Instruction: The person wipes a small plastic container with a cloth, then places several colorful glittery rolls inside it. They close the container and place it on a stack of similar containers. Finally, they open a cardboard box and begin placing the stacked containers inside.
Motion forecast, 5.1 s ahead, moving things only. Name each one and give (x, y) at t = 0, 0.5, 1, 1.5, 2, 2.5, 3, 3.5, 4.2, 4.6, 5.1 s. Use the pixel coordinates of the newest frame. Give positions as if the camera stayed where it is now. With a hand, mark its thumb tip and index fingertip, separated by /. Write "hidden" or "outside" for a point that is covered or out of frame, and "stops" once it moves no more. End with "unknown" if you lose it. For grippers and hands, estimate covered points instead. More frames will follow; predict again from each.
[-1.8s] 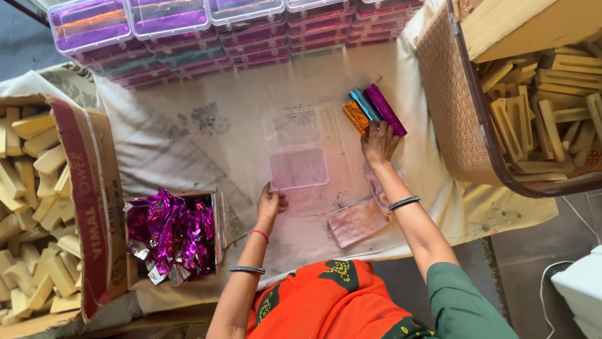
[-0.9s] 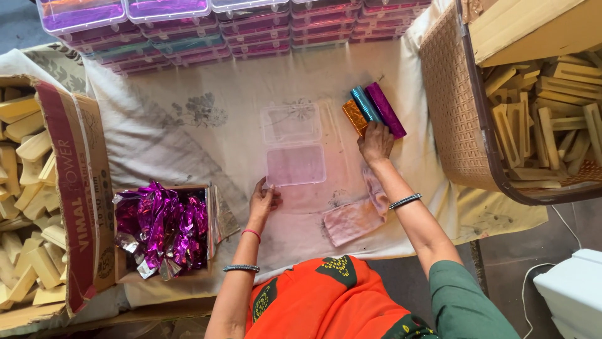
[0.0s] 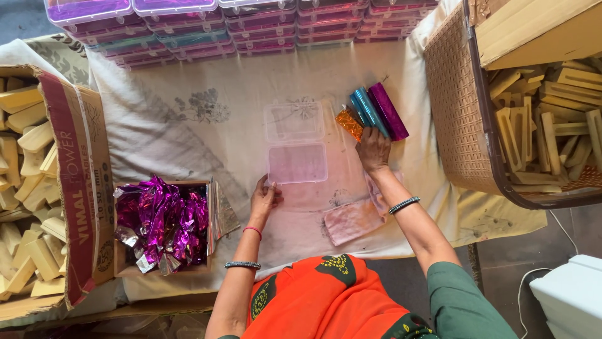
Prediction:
orange foil roll: (350, 124) (353, 125) (348, 130) (343, 142) (294, 165) (289, 154) stops
magenta foil roll: (388, 111) (388, 111) (388, 111) (388, 111) (388, 111) (388, 111) (388, 111) (388, 111) (388, 111) (378, 102) (380, 107)
left hand: (275, 183)/(268, 175) (274, 183)/(267, 174) (274, 182)/(267, 173) (275, 182)/(268, 173) (277, 181)/(271, 172) (278, 181)/(270, 172) (277, 180)/(270, 172) (287, 173)/(286, 153) (287, 171)/(281, 151) (279, 187)/(272, 171) (273, 201)/(266, 187)
right hand: (365, 138)/(366, 135) (363, 142)/(369, 133) (363, 145)/(364, 140) (350, 157)/(356, 145) (309, 172)/(307, 159) (306, 161)/(301, 147) (319, 153)/(313, 144) (320, 149)/(316, 143) (340, 137)/(341, 130) (371, 122)/(377, 114) (386, 114)/(393, 109)

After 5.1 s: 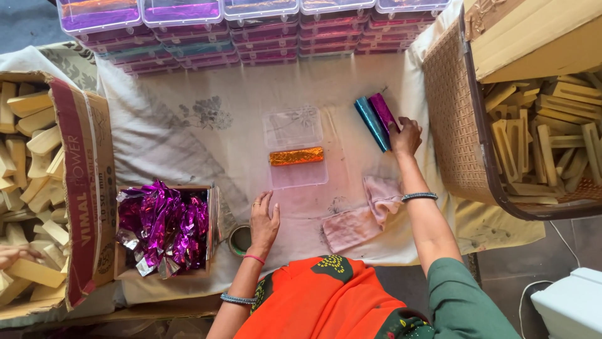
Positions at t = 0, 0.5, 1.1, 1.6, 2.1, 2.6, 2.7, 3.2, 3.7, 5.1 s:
blue foil roll: (373, 123) (371, 116) (366, 115) (366, 116) (307, 160) (287, 179) (288, 178) (295, 173) (294, 173) (304, 172)
left hand: (277, 205)/(271, 192) (277, 208)/(273, 196) (277, 208)/(274, 198) (277, 207)/(275, 199) (270, 200)/(267, 191) (277, 198)/(270, 184) (280, 199)/(273, 183) (285, 207)/(285, 188) (290, 192)/(286, 180) (287, 194)/(294, 185)
right hand: (390, 123)/(398, 118) (371, 130)/(381, 122) (370, 131)/(376, 123) (369, 131)/(379, 121) (322, 168)/(321, 154) (307, 175)/(301, 169) (310, 174)/(303, 169) (317, 173)/(312, 168) (313, 168)/(305, 161) (325, 174)/(325, 159)

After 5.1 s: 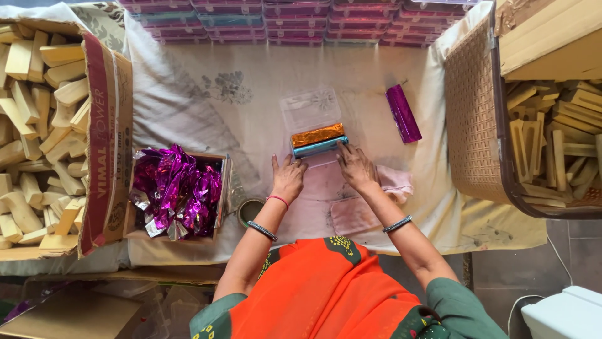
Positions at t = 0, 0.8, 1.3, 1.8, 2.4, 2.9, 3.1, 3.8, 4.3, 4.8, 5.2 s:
magenta foil roll: (404, 114) (400, 110) (393, 114) (327, 140) (324, 151) (320, 156) (318, 157) (320, 159) (329, 155) (321, 155) (321, 155)
left hand: (297, 173)/(305, 166) (300, 189)/(303, 180) (299, 188)/(301, 181) (297, 168)/(285, 143) (311, 160)/(310, 145) (308, 168)/(303, 157) (308, 169)/(303, 157) (307, 171)/(301, 157) (313, 178)/(312, 158) (309, 179)/(303, 155) (301, 174)/(300, 150)
right hand: (337, 155)/(339, 141) (404, 117)/(411, 111) (392, 123)/(401, 115) (336, 151)/(329, 136) (338, 157)/(327, 145) (339, 160)/(328, 143) (331, 167)/(321, 148) (327, 166)/(319, 153) (353, 164)/(349, 147) (353, 160)/(352, 143) (351, 149)/(354, 146)

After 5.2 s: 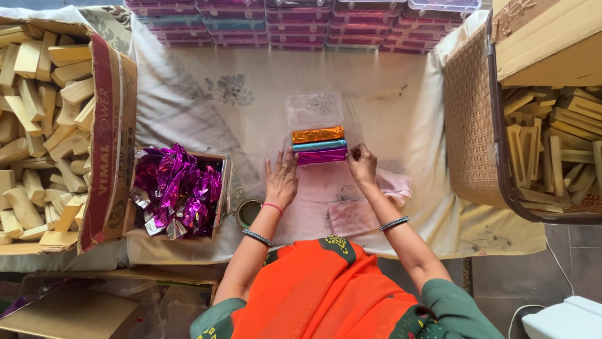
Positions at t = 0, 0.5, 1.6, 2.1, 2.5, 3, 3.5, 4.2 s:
left hand: (297, 177)/(296, 153) (291, 174)/(286, 148) (292, 156)/(286, 153) (290, 158)/(289, 158) (290, 158)/(288, 160) (300, 167)/(297, 147) (297, 170)/(297, 150) (301, 167)/(294, 151)
right hand: (347, 152)/(350, 150) (345, 153)/(346, 149) (337, 156)/(347, 133) (336, 156)/(347, 135) (336, 155)/(341, 146) (337, 153)/(338, 147) (337, 155)/(339, 149) (342, 157)/(345, 148)

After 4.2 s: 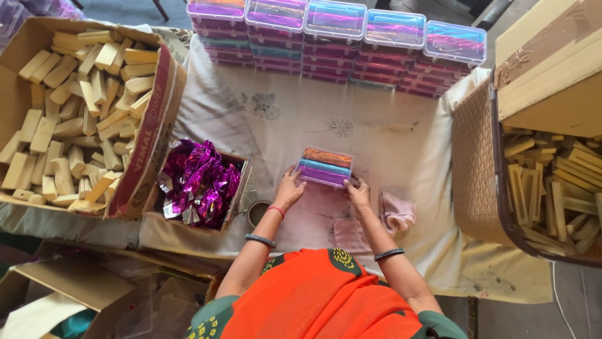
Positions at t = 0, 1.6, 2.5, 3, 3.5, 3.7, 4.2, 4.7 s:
clear plastic hinged container: (325, 168) (256, 4) outside stops
right hand: (344, 179)/(348, 172) (298, 25)/(298, 21) (266, 8)/(268, 5) (340, 154)/(342, 151) (362, 185)/(368, 176) (321, 181)/(325, 167) (266, 223)/(267, 216) (393, 219)/(387, 205)

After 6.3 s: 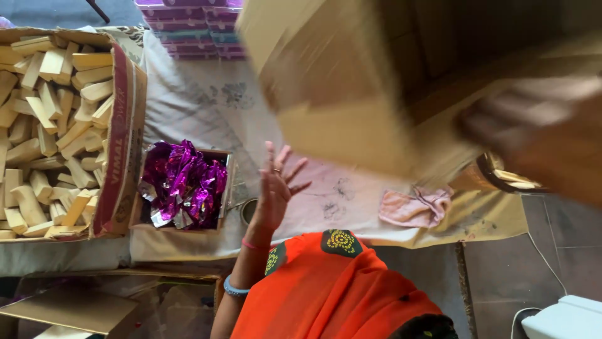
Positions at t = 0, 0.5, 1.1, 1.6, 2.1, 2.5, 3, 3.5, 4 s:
plain brown cardboard box: hidden (362, 115) (346, 130) (351, 134) (352, 133) (354, 136) (359, 134) (341, 133) (342, 134)
left hand: (270, 172)/(275, 145) (252, 161)/(248, 153) (256, 116)/(237, 91) (249, 111)/(233, 86) (241, 111)/(236, 89) (239, 111)/(234, 87) (250, 122)/(265, 92) (259, 152)/(249, 146) (280, 148)/(259, 148)

